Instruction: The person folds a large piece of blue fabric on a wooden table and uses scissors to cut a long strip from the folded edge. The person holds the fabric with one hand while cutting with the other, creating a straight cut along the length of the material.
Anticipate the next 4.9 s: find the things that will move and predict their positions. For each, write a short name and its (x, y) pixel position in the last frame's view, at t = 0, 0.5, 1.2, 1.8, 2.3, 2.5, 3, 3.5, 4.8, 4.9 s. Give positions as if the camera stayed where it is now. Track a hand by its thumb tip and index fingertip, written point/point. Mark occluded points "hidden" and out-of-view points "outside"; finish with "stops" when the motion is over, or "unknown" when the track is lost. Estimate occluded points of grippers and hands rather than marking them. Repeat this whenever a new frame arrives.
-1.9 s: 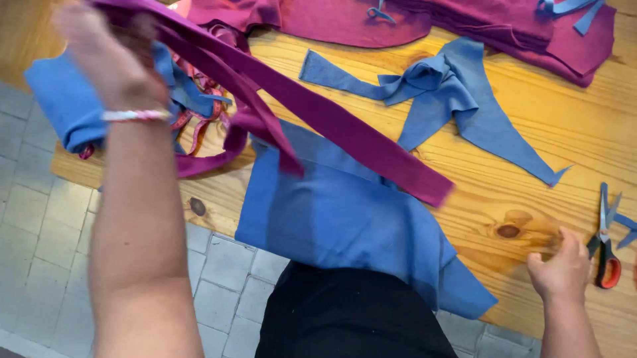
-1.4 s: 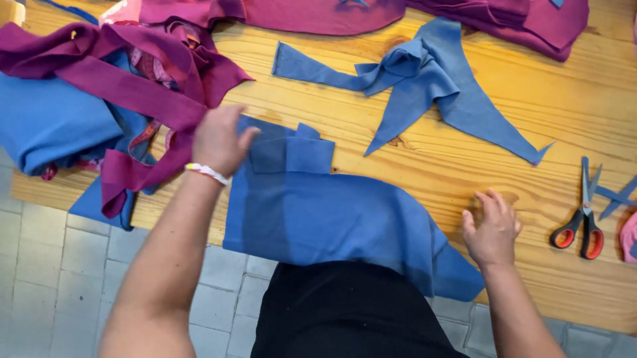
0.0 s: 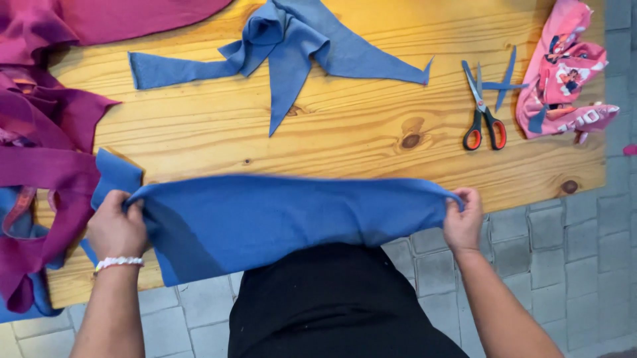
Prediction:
large blue fabric panel: (294, 219) (306, 169) (316, 171) stops
irregular pointed blue fabric scrap: (284, 42) (284, 42) (267, 47) (52, 61) stops
long blue fabric strip: (114, 177) (111, 171) (108, 166) (124, 177) (124, 177) (124, 177) (124, 177) (153, 179) (307, 154) (308, 158)
left hand: (137, 202)/(133, 203) (143, 132)/(130, 123) (112, 198)/(99, 185) (198, 170)/(167, 139) (207, 173)/(168, 136) (207, 172)/(168, 134) (203, 165)/(157, 127) (235, 172)/(229, 127) (248, 150)/(233, 138) (246, 150)/(235, 140)
right hand: (450, 197)/(454, 193) (443, 97)/(448, 78) (265, 43)/(264, 28) (382, 141)/(404, 111) (404, 146)/(430, 117) (405, 145)/(432, 116) (406, 139)/(434, 111) (308, 194)/(299, 147) (316, 187)/(295, 169) (313, 183)/(307, 183)

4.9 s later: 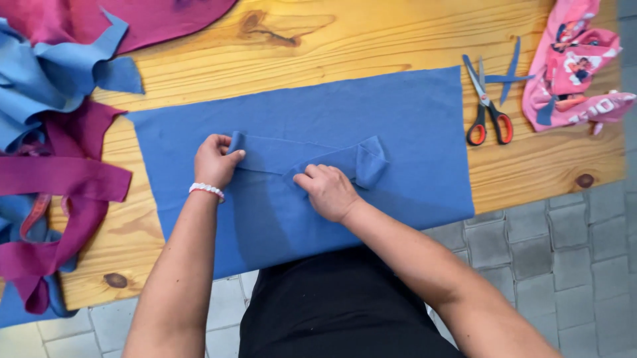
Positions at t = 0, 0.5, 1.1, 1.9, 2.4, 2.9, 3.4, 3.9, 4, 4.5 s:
long blue fabric strip: (304, 159) (295, 158) (285, 150) (320, 143) (292, 153) (272, 147) stops
left hand: (242, 153)/(231, 144) (128, 166)/(124, 163) (131, 173)/(127, 172) (136, 175)/(132, 170) (134, 173)/(127, 169) (113, 160)/(111, 175) (122, 163)/(110, 156) (130, 165)/(114, 163) stops
right hand: (306, 184)/(300, 184) (494, 123)/(505, 121) (458, 120)/(466, 121) (486, 120)/(494, 117) (455, 123)/(461, 120) (464, 118)/(466, 114) (462, 115)/(466, 117) (457, 112)/(463, 115) (452, 114)/(463, 118) (456, 116)/(467, 114)

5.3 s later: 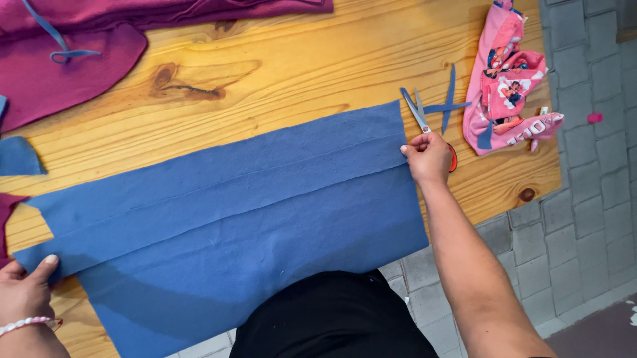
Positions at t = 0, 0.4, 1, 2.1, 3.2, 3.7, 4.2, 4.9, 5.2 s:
long blue fabric strip: (227, 200) (240, 194) (247, 184) (248, 175) (222, 186) (221, 183) stops
left hand: (55, 248)/(48, 249) (69, 248)/(59, 245) (66, 241)/(60, 240) (43, 229)/(37, 227) (113, 221)/(66, 199) (170, 234)/(114, 198) (45, 237)/(31, 253) (42, 233)/(35, 242) (43, 234)/(34, 243)
right hand: (404, 147)/(413, 144) (409, 142)/(415, 138) (417, 133)/(422, 130) (418, 125)/(421, 119) (404, 137)/(412, 131) (401, 135)/(410, 129) (398, 134)/(409, 130) (395, 131)/(404, 135) (401, 132)/(407, 138)

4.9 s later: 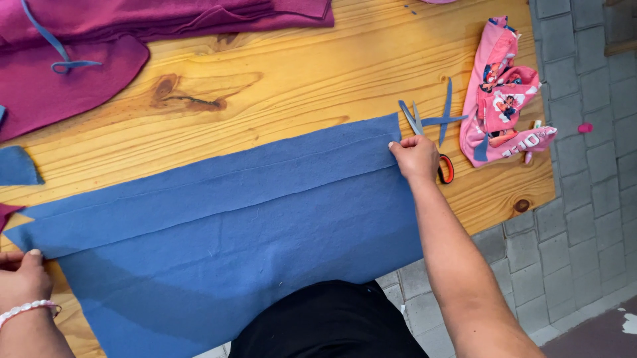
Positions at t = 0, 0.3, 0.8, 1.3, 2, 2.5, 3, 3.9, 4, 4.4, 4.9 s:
black and red scissors: (418, 130) (418, 130) (418, 130) (418, 130) (418, 130) (431, 134) (454, 137) (425, 129) stops
left hand: (32, 245)/(25, 254) (33, 245)/(24, 255) (138, 245)/(65, 230) (158, 244)/(84, 227) (267, 225)/(222, 186) (370, 197)/(351, 153) (400, 201)/(390, 149) (415, 195)/(402, 148) stops
right hand: (391, 144)/(400, 148) (397, 145)/(403, 150) (401, 148)/(399, 142) (340, 182)/(376, 138) (429, 173)/(445, 157) (441, 164)/(446, 155) (484, 157)/(486, 138) (457, 144)/(454, 123) (458, 144)/(453, 123) (453, 142)/(451, 122) (450, 144)/(449, 120)

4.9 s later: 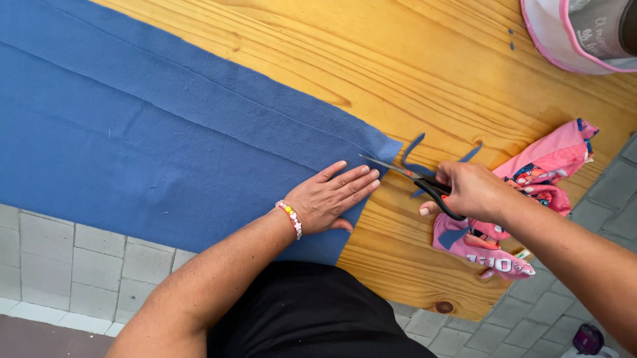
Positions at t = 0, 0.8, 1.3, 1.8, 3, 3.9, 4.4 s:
black and red scissors: (413, 176) (403, 172) (398, 171) (393, 167) (376, 160) (368, 155) (360, 153)
right hand: (424, 213)/(444, 191) (410, 210)/(435, 190) (405, 208)/(430, 189) (398, 204)/(425, 187) (383, 195)/(410, 176) (382, 189)/(400, 173) (377, 187)/(392, 172)

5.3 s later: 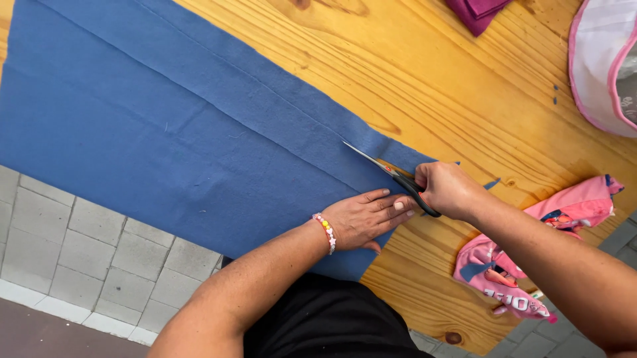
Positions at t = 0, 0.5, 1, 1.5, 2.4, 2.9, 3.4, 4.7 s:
black and red scissors: (392, 172) (386, 167) (376, 163) (371, 160) (360, 151) (356, 150) (353, 148) (343, 139)
left hand: (380, 256)/(413, 213) (379, 255)/(412, 213) (379, 253)/(412, 212) (380, 254)/(412, 213) (380, 256)/(411, 213) (373, 265)/(407, 222) (276, 201)/(277, 131) (278, 193)/(276, 128)
right hand: (419, 199)/(426, 194) (406, 199)/(417, 191) (395, 201)/(407, 188) (384, 196)/(402, 186) (376, 183)/(393, 177) (370, 184)/(390, 174) (354, 186)/(386, 173) (346, 176)/(378, 165)

